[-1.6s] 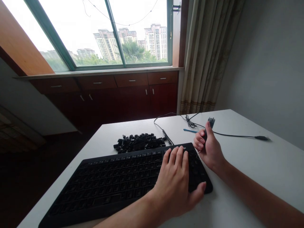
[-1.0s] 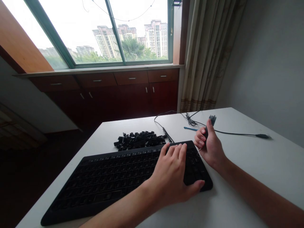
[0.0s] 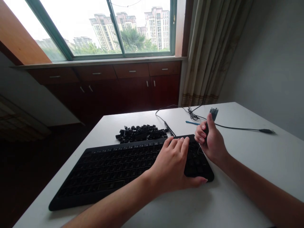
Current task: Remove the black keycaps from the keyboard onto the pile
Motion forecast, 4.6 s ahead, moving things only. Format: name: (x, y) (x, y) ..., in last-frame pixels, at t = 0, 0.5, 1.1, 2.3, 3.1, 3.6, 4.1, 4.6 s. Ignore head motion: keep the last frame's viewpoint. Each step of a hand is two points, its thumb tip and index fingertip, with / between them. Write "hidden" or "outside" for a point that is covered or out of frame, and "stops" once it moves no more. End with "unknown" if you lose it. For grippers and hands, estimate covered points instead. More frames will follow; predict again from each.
dark keycap puller: (211, 120) (205, 123) (206, 123) (204, 122) (199, 123) (201, 123) (209, 125) (211, 128)
left hand: (210, 183)/(193, 141) (209, 182)/(194, 143) (208, 181)/(193, 141) (208, 182)/(193, 142) (210, 183)/(192, 141) (209, 179)/(193, 143) (203, 167)/(201, 149) (201, 164)/(201, 150)
right hand: (213, 113)/(204, 129) (201, 123)/(197, 138) (202, 121)/(198, 137) (201, 119)/(197, 135) (194, 122)/(196, 136) (198, 121)/(195, 136) (205, 124)/(200, 142) (206, 128)/(201, 144)

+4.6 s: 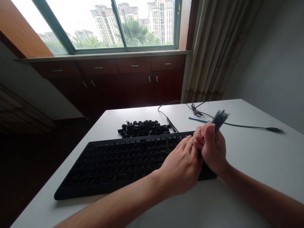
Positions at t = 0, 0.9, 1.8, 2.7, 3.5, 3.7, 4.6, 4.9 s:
dark keycap puller: (217, 124) (221, 116) (218, 116) (218, 115) (216, 115) (216, 115) (214, 116) (213, 116)
black keycap: hidden (143, 146) hidden hidden hidden hidden (153, 130) hidden
left hand: (204, 161)/(204, 147) (203, 157)/(202, 151) (210, 166)/(206, 157) (164, 144)/(170, 129) (146, 156)/(155, 159) (146, 155)/(155, 157) (154, 127)/(155, 130) (169, 142)/(171, 142)
right hand: (211, 124)/(204, 140) (221, 111)/(211, 127) (216, 113)/(208, 130) (215, 113)/(207, 131) (214, 114)/(206, 130) (213, 114)/(206, 130) (211, 115)/(205, 130) (210, 114)/(204, 130)

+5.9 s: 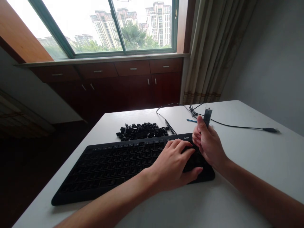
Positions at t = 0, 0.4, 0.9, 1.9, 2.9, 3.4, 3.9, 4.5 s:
dark keycap puller: (206, 121) (206, 122) (198, 125) (207, 135) (215, 135) (216, 136) (219, 127) (219, 126)
left hand: (203, 171)/(197, 153) (203, 171)/(197, 153) (203, 172)/(197, 154) (201, 173)/(196, 155) (203, 165)/(203, 144) (199, 166)/(201, 141) (188, 158)/(184, 160) (153, 129)/(161, 130)
right hand: (201, 117)/(201, 135) (202, 118)/(200, 134) (186, 128)/(194, 139) (193, 129)/(196, 146) (201, 129)/(202, 146) (201, 130)/(200, 147) (205, 120)/(206, 138) (205, 120)/(206, 138)

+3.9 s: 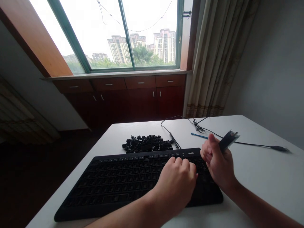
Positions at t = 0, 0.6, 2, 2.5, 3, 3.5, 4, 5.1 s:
left hand: (194, 175)/(190, 177) (159, 142)/(166, 143) (162, 140)/(163, 144) (219, 205)/(216, 189) (219, 205)/(219, 187) (220, 206)/(221, 183) (217, 202)/(213, 176) (216, 201)/(217, 188)

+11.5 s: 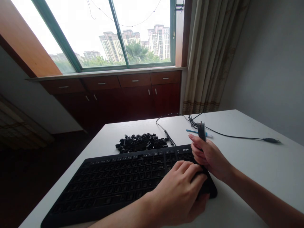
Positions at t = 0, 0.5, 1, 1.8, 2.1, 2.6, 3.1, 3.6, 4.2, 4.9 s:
right hand: (188, 135)/(201, 153) (189, 135)/(201, 153) (189, 135)/(202, 153) (189, 134)/(201, 152) (189, 135)/(201, 153) (190, 134)/(202, 151) (192, 132)/(204, 151) (192, 134)/(198, 149) (192, 132)/(197, 150) (190, 137)/(193, 157)

